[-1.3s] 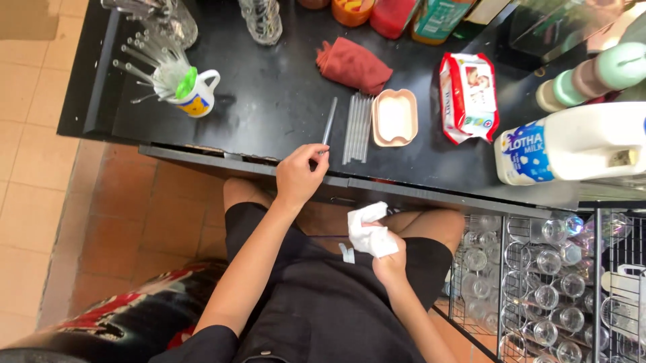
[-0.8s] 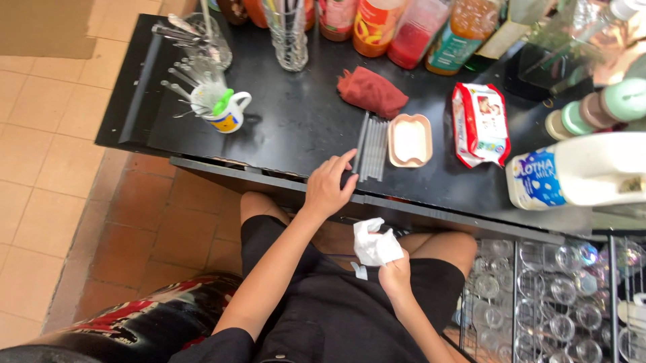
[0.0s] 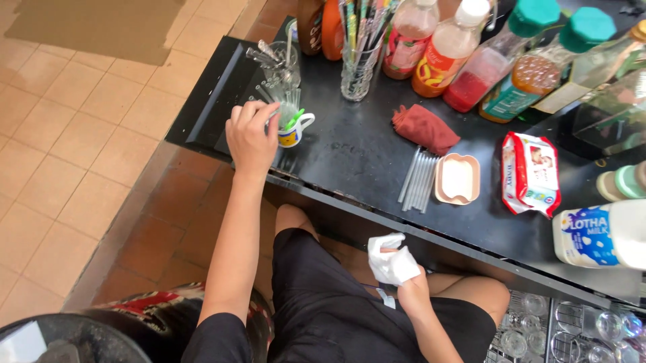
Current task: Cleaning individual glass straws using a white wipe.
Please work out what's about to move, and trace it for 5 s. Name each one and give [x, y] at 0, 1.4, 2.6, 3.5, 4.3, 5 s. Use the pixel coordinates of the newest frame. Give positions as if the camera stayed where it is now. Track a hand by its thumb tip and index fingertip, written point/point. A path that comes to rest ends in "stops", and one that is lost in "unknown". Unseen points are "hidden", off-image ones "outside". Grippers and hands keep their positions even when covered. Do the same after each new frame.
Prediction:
white wipe: [392, 260] [413, 255] [407, 250] [402, 254] [406, 257] [410, 255]
left hand: [278, 115]/[277, 105] [394, 271]/[393, 268] [386, 266]/[388, 263] [383, 263]/[386, 259] [389, 267]/[386, 264] [386, 263]/[390, 259]
right hand: [392, 260]/[381, 253] [413, 261]/[410, 248] [405, 256]/[407, 243] [401, 259]/[401, 250] stops

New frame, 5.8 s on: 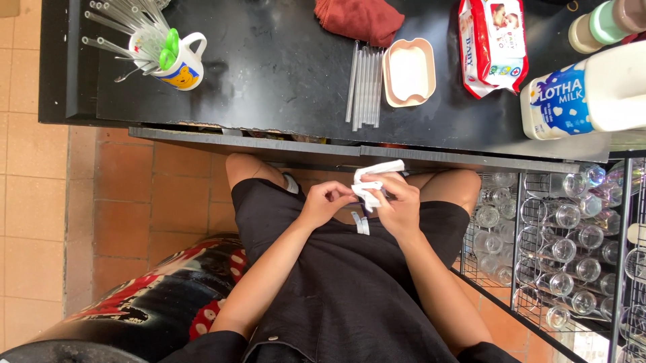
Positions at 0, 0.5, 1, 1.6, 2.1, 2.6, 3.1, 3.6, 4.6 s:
white wipe: [372, 183] [355, 189] [362, 186] [371, 181] [353, 184] [365, 179] [380, 179] [352, 186] [378, 179]
left hand: [353, 198]/[353, 195] [352, 200]/[339, 199] [350, 201]/[354, 202] [354, 199]/[349, 196] [349, 196]/[343, 196] [348, 193]/[353, 191] [355, 197]/[350, 193] [349, 195]/[346, 193] [354, 199]/[352, 194]
right hand: [369, 187]/[365, 176] [359, 200]/[362, 199] [361, 195]/[354, 186] [369, 187]/[366, 178] [354, 192]/[349, 180] [363, 188]/[359, 178] [374, 184]/[373, 176] [354, 193]/[349, 187] [377, 185]/[375, 176]

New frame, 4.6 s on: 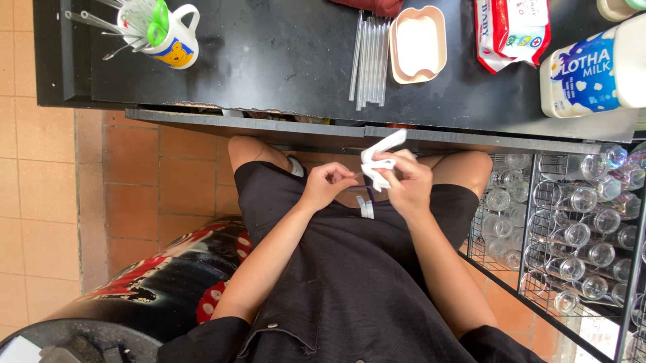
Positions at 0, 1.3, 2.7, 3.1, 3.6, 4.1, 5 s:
white wipe: [378, 159] [396, 176] [389, 169] [358, 182] [357, 183] [381, 149] [361, 166]
clear glass straw: [365, 173] [328, 50] [363, 53] stops
clear glass straw: hidden hidden hidden hidden [61, 83] [405, 141] [406, 164]
left hand: [355, 182]/[353, 177] [327, 85]/[317, 96] [287, 68]/[279, 43] [134, 31]/[120, 17] [52, 72]/[33, 69] [359, 172]/[356, 170] [361, 184]/[366, 177]
right hand: [378, 166]/[375, 156] [395, 173]/[385, 168] [392, 167]/[376, 155] [364, 176]/[347, 173] [363, 175]/[345, 172] [390, 152]/[377, 140] [369, 181]/[358, 168]

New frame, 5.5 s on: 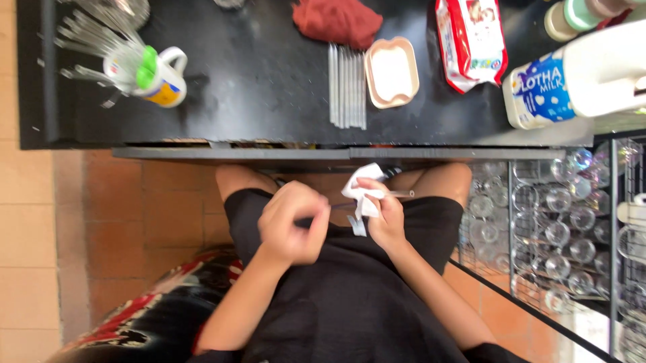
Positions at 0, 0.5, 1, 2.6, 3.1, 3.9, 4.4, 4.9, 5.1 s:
white wipe: [363, 189] [354, 199] [350, 196] [354, 193] [339, 192] [347, 196] [341, 193] [333, 200] [333, 207]
clear glass straw: [380, 195] [370, 206] [367, 201] [377, 193] hidden hidden hidden hidden hidden
right hand: [367, 195]/[359, 183] [359, 204]/[349, 196] [354, 201]/[345, 191] [354, 202]/[346, 186] [342, 202]/[333, 190] [345, 202]/[340, 189] [344, 203]/[338, 189] [336, 210]/[328, 196] [339, 214]/[330, 200]

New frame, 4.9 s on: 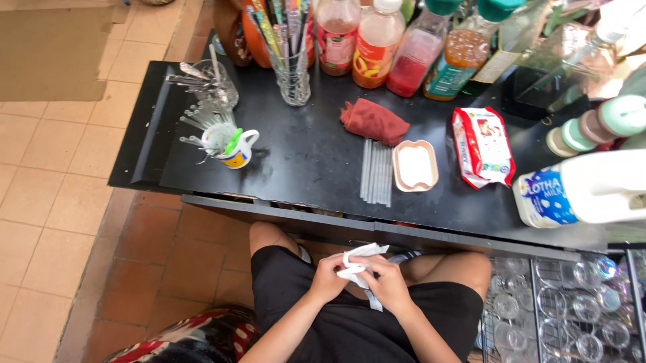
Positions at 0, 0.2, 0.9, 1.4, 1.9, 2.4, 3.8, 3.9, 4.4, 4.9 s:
white wipe: [357, 263] [357, 269] [359, 266] [366, 264] [364, 261] [357, 258] [372, 248] [354, 254] [374, 251] [361, 258]
right hand: [359, 273]/[352, 259] [362, 276]/[355, 262] [363, 273]/[353, 261] [368, 269]/[363, 258] [363, 270]/[359, 259] [360, 263]/[354, 252] [369, 254]/[363, 243] [358, 260]/[352, 250] [372, 257]/[369, 244] [360, 265]/[357, 254]

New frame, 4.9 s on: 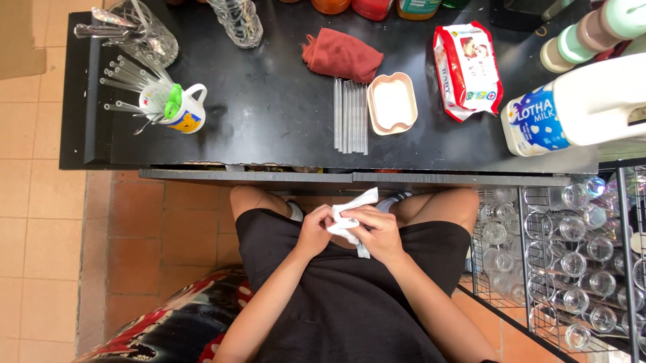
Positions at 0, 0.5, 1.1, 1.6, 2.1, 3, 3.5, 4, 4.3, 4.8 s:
white wipe: [348, 217] [345, 214] [346, 215] [345, 213] [343, 215] [347, 221] [351, 228] [379, 219] [343, 229] [365, 217]
clear glass straw: hidden hidden [338, 219] [337, 217] [338, 219] [341, 222] [350, 224] [360, 227] [358, 227] [355, 226]
left hand: [341, 225]/[338, 220] [342, 222]/[346, 214] [339, 222]/[332, 219] [336, 220]/[334, 216] [341, 223]/[345, 216] [340, 223]/[339, 218] [347, 238]/[351, 235] [349, 240]/[345, 235] [346, 239]/[335, 235] [346, 233]/[349, 226]
right hand: [348, 223]/[344, 213] [347, 225]/[340, 213] [344, 221]/[339, 210] [343, 220]/[341, 208] [346, 226]/[337, 216] [347, 225]/[342, 217] [349, 239]/[346, 230] [375, 224]/[373, 212] [344, 234]/[339, 226] [363, 221]/[359, 214]

